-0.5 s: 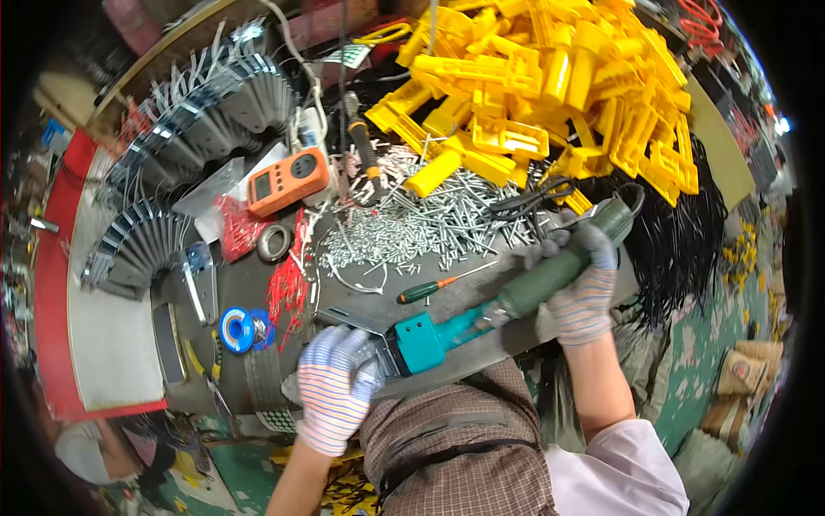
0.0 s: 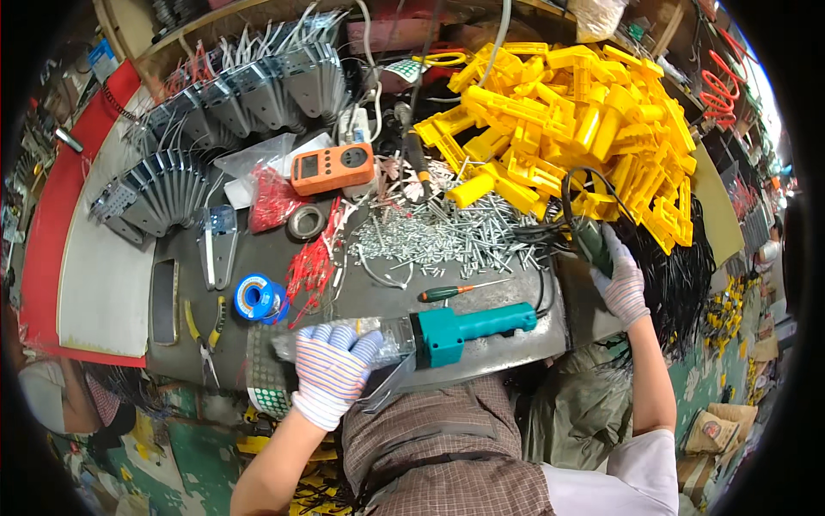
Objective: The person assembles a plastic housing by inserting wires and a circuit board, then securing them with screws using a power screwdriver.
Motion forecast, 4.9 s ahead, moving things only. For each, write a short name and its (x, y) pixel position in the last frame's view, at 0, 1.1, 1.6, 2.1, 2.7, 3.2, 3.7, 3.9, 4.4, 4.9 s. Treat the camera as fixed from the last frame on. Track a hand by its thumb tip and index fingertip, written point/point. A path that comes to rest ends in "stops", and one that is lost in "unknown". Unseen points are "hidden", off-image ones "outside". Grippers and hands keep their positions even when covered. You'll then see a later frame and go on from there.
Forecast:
dark green power screwdriver: (592, 245) (587, 274) (587, 274) (587, 274) (587, 274) (587, 274) (587, 274) (580, 268) (592, 232) (604, 245)
teal-handled heating tool with black cord: (438, 337) (434, 342) (434, 342) (434, 342) (434, 342) (446, 343) (433, 343) (406, 340) (376, 281) hidden
sheet of green dot stickers: (268, 399) (279, 411) (276, 410) (270, 411) (261, 392) (308, 391) (308, 391) hidden hidden hidden
left hand: (371, 356)/(375, 334) (295, 449)/(294, 431) (299, 444)/(286, 440) (302, 442)/(289, 438) (297, 425)/(282, 410) (438, 381)/(431, 313) (422, 371)/(425, 304) (408, 370)/(396, 303) (399, 316)/(367, 237) (512, 362)/(533, 234)
right hand: (594, 274)/(607, 229) (300, 442)/(289, 426) (298, 445)/(283, 433) (293, 442)/(284, 434) (456, 399)/(457, 391) (454, 370)/(458, 358) (505, 392)/(506, 370) (578, 307)/(595, 282) (588, 258)/(606, 229) (710, 312)/(719, 275)

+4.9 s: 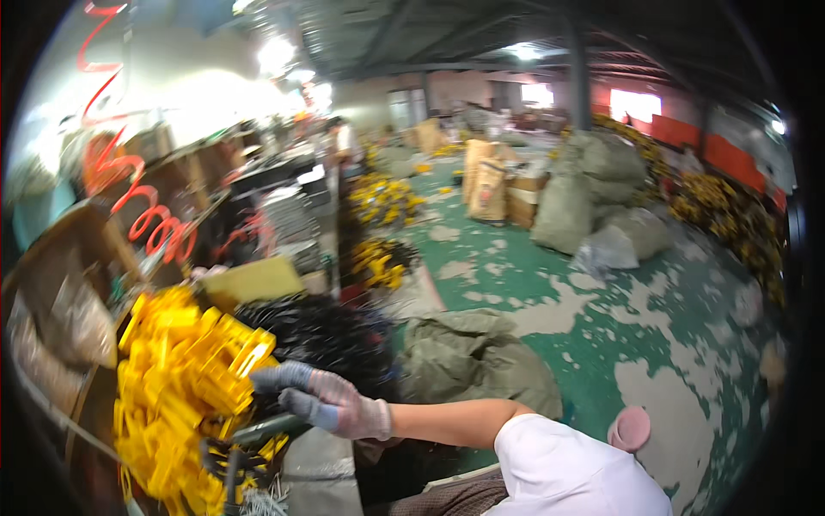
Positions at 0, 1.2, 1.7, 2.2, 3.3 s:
teal-handled heating tool with black cord: hidden (560, 393) (580, 418) (593, 434) (505, 357)
left hand: outside (486, 452)/(465, 421) (473, 477)/(470, 465) (451, 487)/(446, 481) outside
right hand: (283, 405)/(258, 380) (599, 365)/(572, 348) (624, 367)/(621, 363) (638, 368)/(627, 376) (525, 402)/(523, 406)

